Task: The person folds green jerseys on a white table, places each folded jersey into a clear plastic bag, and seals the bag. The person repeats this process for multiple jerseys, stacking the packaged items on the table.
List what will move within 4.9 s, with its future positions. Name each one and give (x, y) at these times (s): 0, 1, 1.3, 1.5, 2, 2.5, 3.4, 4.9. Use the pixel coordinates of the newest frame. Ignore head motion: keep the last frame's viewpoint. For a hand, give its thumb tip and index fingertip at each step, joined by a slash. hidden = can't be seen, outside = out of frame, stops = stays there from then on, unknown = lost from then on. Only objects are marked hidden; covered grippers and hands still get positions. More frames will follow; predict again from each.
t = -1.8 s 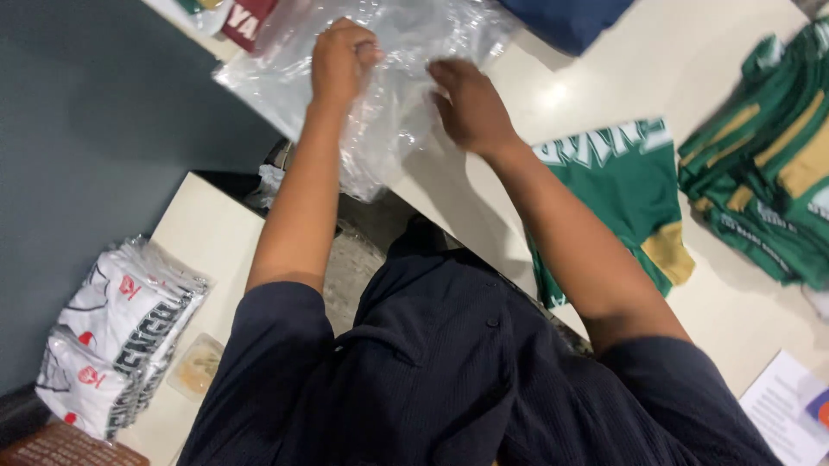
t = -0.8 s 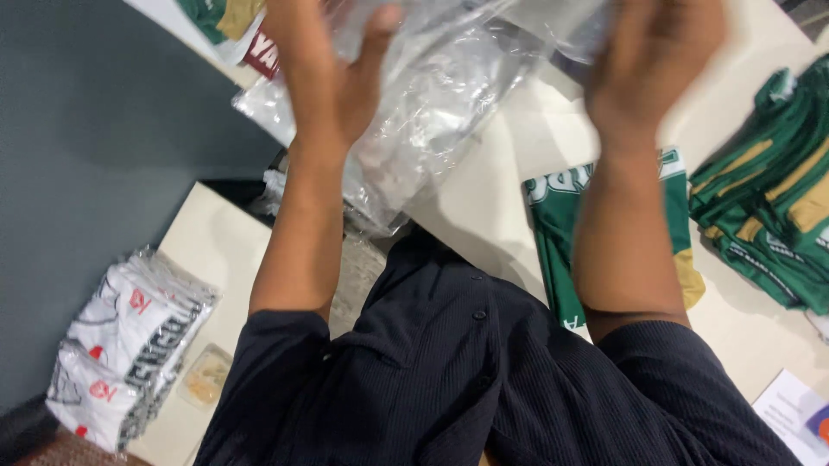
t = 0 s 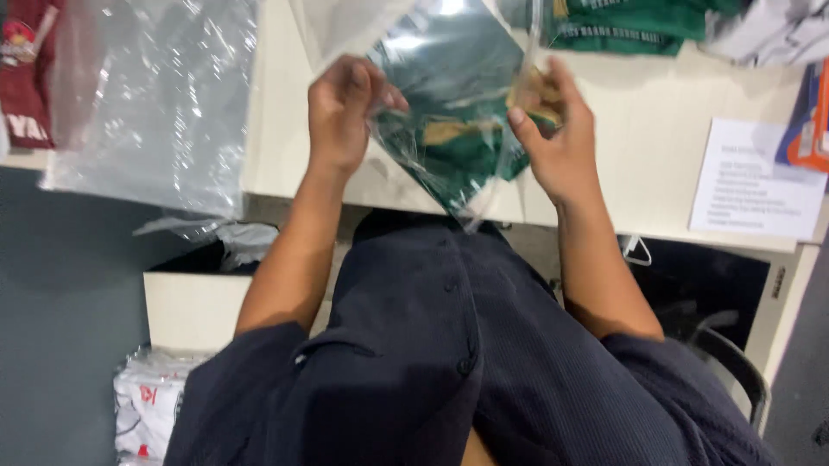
clear plastic bag: (434, 97) (439, 65) (433, 75) (489, 71) (544, 116) (436, 85) (429, 108) (414, 103)
left hand: (362, 71)/(379, 79) (501, 133)/(483, 96) (451, 89)/(454, 83) (435, 79)/(434, 72) (448, 164)/(501, 147) (432, 181)/(383, 139) (446, 183)/(405, 139) (361, 163)/(378, 156)
right hand: (511, 111)/(531, 69) (502, 97)/(514, 96) (492, 103)/(496, 98) (522, 101)/(521, 97) (642, 119)/(653, 92) (465, 99)/(426, 103) (525, 113)/(537, 79) (487, 138)/(475, 111)

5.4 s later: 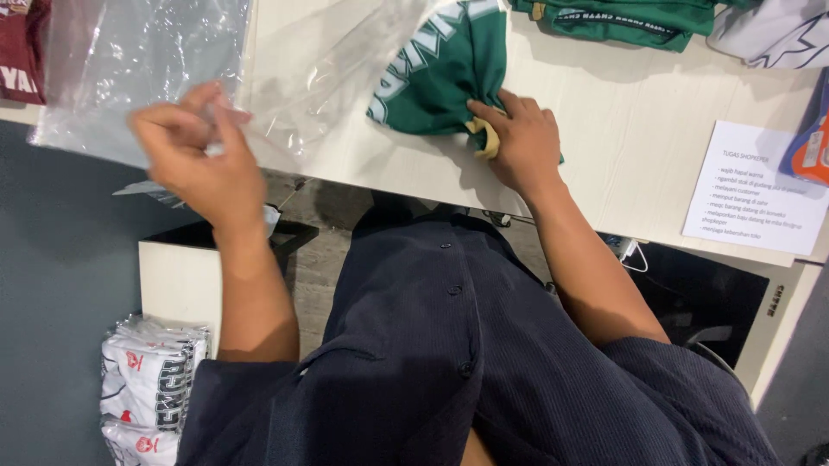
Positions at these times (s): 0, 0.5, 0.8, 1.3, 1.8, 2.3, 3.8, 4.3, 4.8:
clear plastic bag: (317, 78) (465, 57) (467, 56) (458, 14) (456, 43) (509, 42) (454, 44) (440, 64) (445, 87)
green jersey number 6: (447, 75) (565, 206) (605, 269) (575, 133) (536, 127) (478, 49) (444, 45) (434, 63) (439, 81)
left hand: (240, 102)/(220, 109) (440, 118)/(452, 111) (445, 118)/(452, 111) (412, 113)/(486, 58) (425, 167)/(520, 71) (461, 183)/(561, 107) (426, 117)/(425, 120) (419, 130)/(418, 130) (421, 114)/(380, 67)
right hand: (492, 148)/(474, 104) (614, 283)/(592, 216) (673, 322)/(607, 250) (605, 162)/(607, 141) (520, 168)/(529, 128) (476, 129)/(487, 82) (496, 121)/(456, 83) (447, 116)/(433, 69) (428, 97)/(425, 70)

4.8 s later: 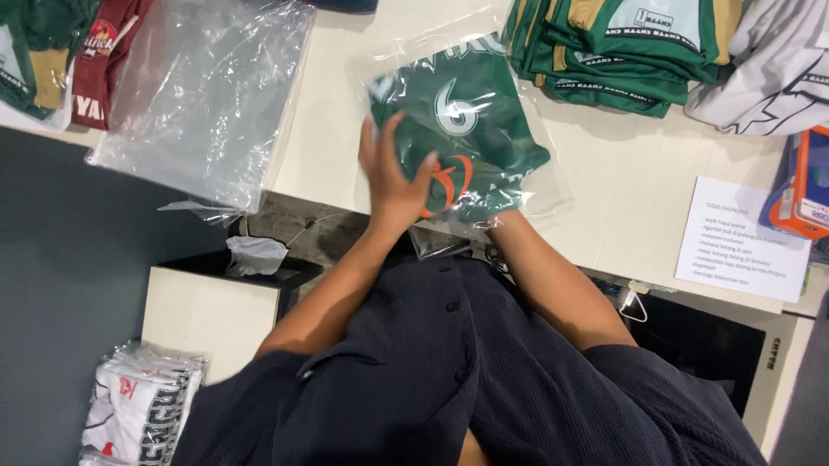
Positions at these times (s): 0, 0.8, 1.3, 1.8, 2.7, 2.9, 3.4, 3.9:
clear plastic bag: (460, 136) (456, 127) (454, 119) (455, 112) (459, 117) (454, 118) (434, 111) (448, 125)
green jersey number 6: (456, 129) (452, 111) (457, 96) (456, 86) (463, 103) (454, 97) (427, 90) (442, 110)
right hand: (444, 144)/(442, 122) (466, 135)/(455, 123) (453, 123)/(440, 114) (464, 119)/(447, 114) (494, 162)/(517, 144) (479, 224)/(472, 208) (481, 151)/(499, 101) (444, 240)/(440, 226)

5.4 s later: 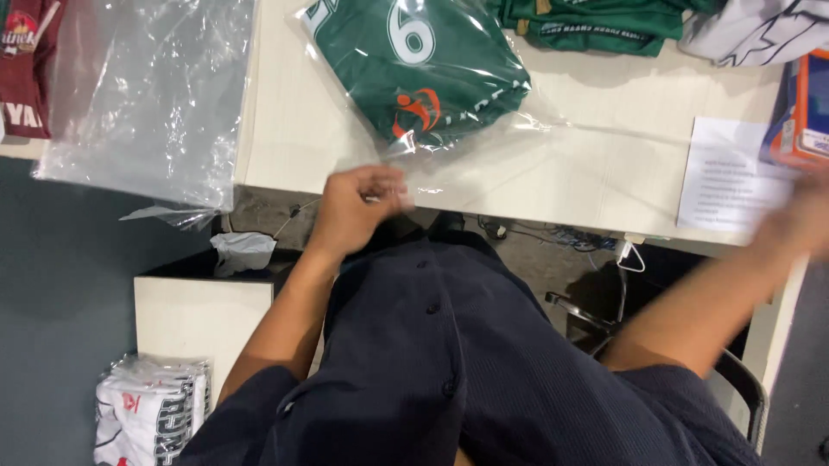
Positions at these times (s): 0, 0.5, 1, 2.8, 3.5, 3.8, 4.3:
clear plastic bag: (421, 78) (422, 86) (424, 87) (439, 102) (424, 106) stops
green jersey number 6: (417, 65) (417, 65) (417, 65) (438, 104) (424, 108) stops
thin adhesive backing strip: (661, 142) (705, 200) stops
left hand: (404, 199)/(402, 175) (400, 219)/(394, 215) (375, 180)/(383, 187) (388, 3)/outside (434, 96)/(420, 45) (437, 95)/(422, 48) (428, 87)/(409, 40)
right hand: (769, 169)/(778, 148) (595, 155)/(585, 129) (539, 121)/(538, 122) (524, 135)/(541, 116) (443, 89)/(448, 40) (444, 90)/(446, 44) (449, 83)/(455, 36)

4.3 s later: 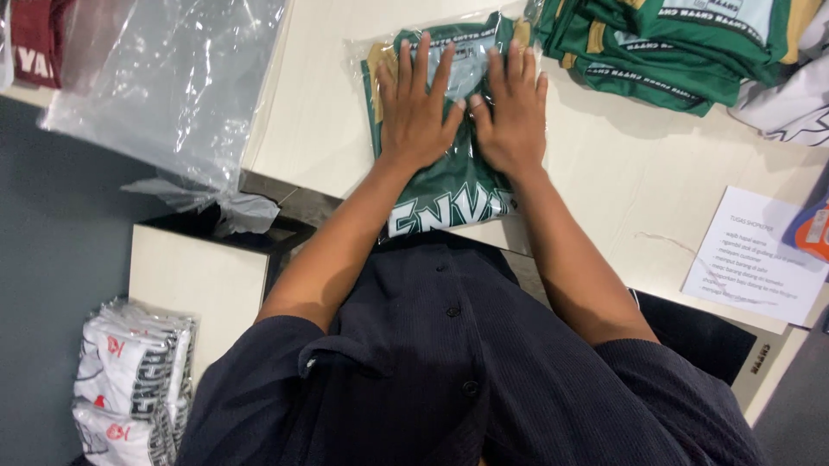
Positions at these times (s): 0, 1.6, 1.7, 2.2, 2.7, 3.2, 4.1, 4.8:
clear plastic bag: (447, 127) outside outside outside stops
green jersey number 6: (447, 127) outside outside outside stops
green jersey number 23: hidden hidden hidden hidden hidden (680, 1) outside (523, 113)
right hand: (480, 99)/(496, 51) outside outside outside outside (693, 35)/outside (729, 61)/(754, 25) (636, 147)/(644, 139)

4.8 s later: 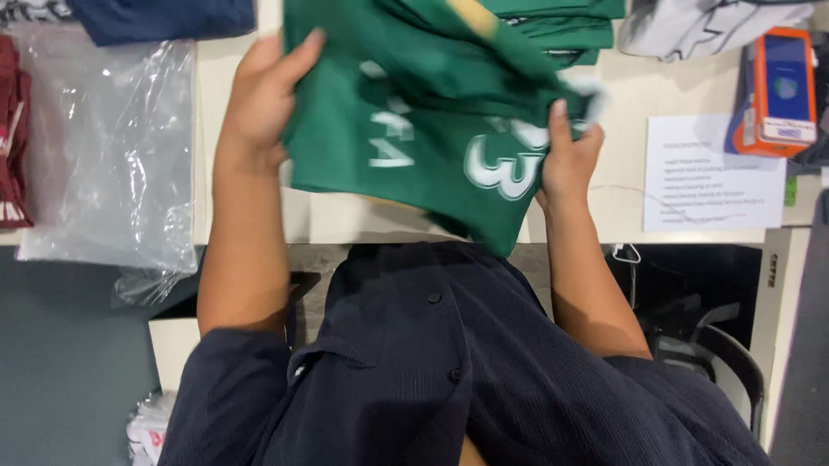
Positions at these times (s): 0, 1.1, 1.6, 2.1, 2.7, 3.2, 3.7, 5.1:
green jersey number 23: (427, 116) (396, 156) (394, 153) (388, 148) (354, 138) (343, 149) (350, 144) (435, 161)
stack of green jerseys: (557, 28) hidden hidden (548, 14) (548, 14) hidden hidden hidden
left hand: (322, 54)/(336, 42) (328, 154)/(295, 117) (322, 147)/(288, 113) (295, 135)/(272, 123) (275, 135)/(268, 124) (350, 126)/(345, 106) (326, 141)/(315, 114) (336, 130)/(319, 91)

